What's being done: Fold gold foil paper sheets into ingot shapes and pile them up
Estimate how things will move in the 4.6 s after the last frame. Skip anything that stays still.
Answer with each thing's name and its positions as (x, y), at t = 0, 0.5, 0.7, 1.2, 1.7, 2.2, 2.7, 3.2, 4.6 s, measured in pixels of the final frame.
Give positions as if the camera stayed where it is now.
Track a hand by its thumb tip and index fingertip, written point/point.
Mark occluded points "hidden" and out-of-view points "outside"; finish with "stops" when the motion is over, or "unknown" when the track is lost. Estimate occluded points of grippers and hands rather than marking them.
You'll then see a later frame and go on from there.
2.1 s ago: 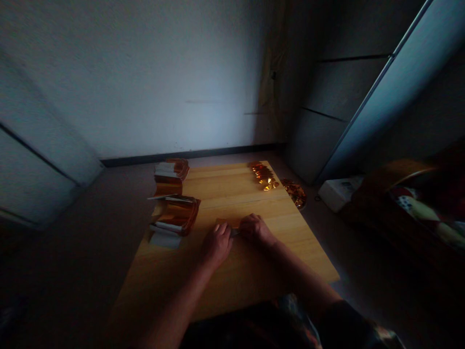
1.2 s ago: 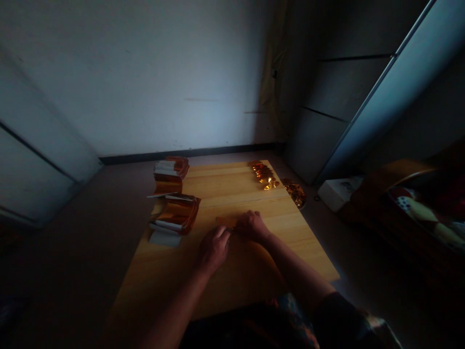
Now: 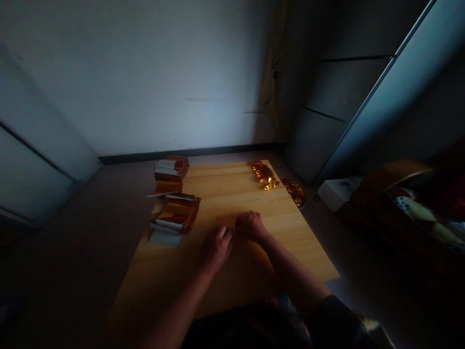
left hand: (230, 240)/(233, 236) (229, 245)/(237, 236) (229, 245)/(236, 237) (228, 245)/(236, 234) (226, 235)/(228, 234) (225, 230)/(228, 229) (231, 235)/(230, 230) (229, 232)/(229, 229) (227, 228)/(228, 226)

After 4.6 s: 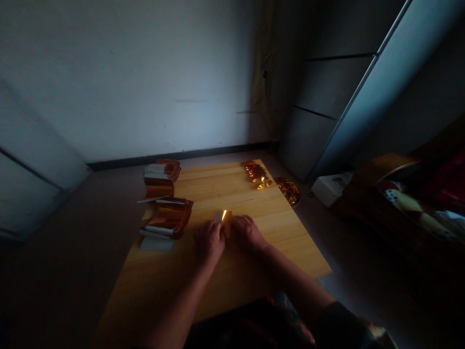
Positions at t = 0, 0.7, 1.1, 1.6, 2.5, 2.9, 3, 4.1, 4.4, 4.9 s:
left hand: (221, 230)/(223, 228) (219, 235)/(224, 231) (213, 240)/(223, 235) (211, 241)/(225, 234) (214, 245)/(224, 234) (214, 245)/(226, 235) (215, 245)/(226, 234) (220, 237)/(224, 239) (219, 239)/(225, 237) (214, 236)/(220, 236)
right hand: (234, 231)/(227, 222) (230, 234)/(226, 231) (229, 233)/(228, 232) (229, 226)/(228, 226) (226, 225)/(227, 224) (226, 225)/(227, 226) (226, 225)/(227, 226) (230, 227)/(228, 224) (233, 223)/(230, 225) (231, 223)/(230, 224)

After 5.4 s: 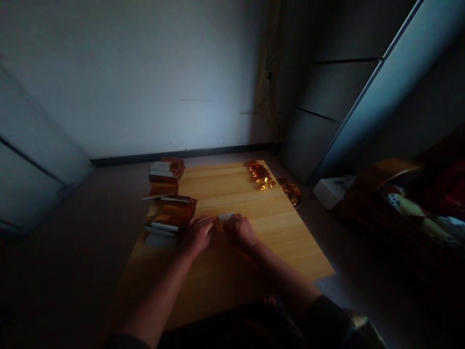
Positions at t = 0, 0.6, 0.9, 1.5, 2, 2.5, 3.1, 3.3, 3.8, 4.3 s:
left hand: (212, 228)/(217, 226) (213, 228)/(218, 227) (214, 226)/(219, 228) (224, 229)/(221, 226) (222, 231)/(222, 228) (222, 233)/(224, 228) (220, 236)/(226, 231) (220, 237)/(226, 232) (220, 236)/(228, 226) (220, 237)/(229, 226)
right hand: (226, 228)/(226, 230) (222, 231)/(218, 229) (230, 229)/(230, 231) (231, 228)/(233, 228) (233, 226)/(233, 227) (234, 227)/(234, 229) (232, 223)/(234, 223) (231, 222)/(233, 221) (230, 222)/(232, 218) (229, 221)/(230, 218)

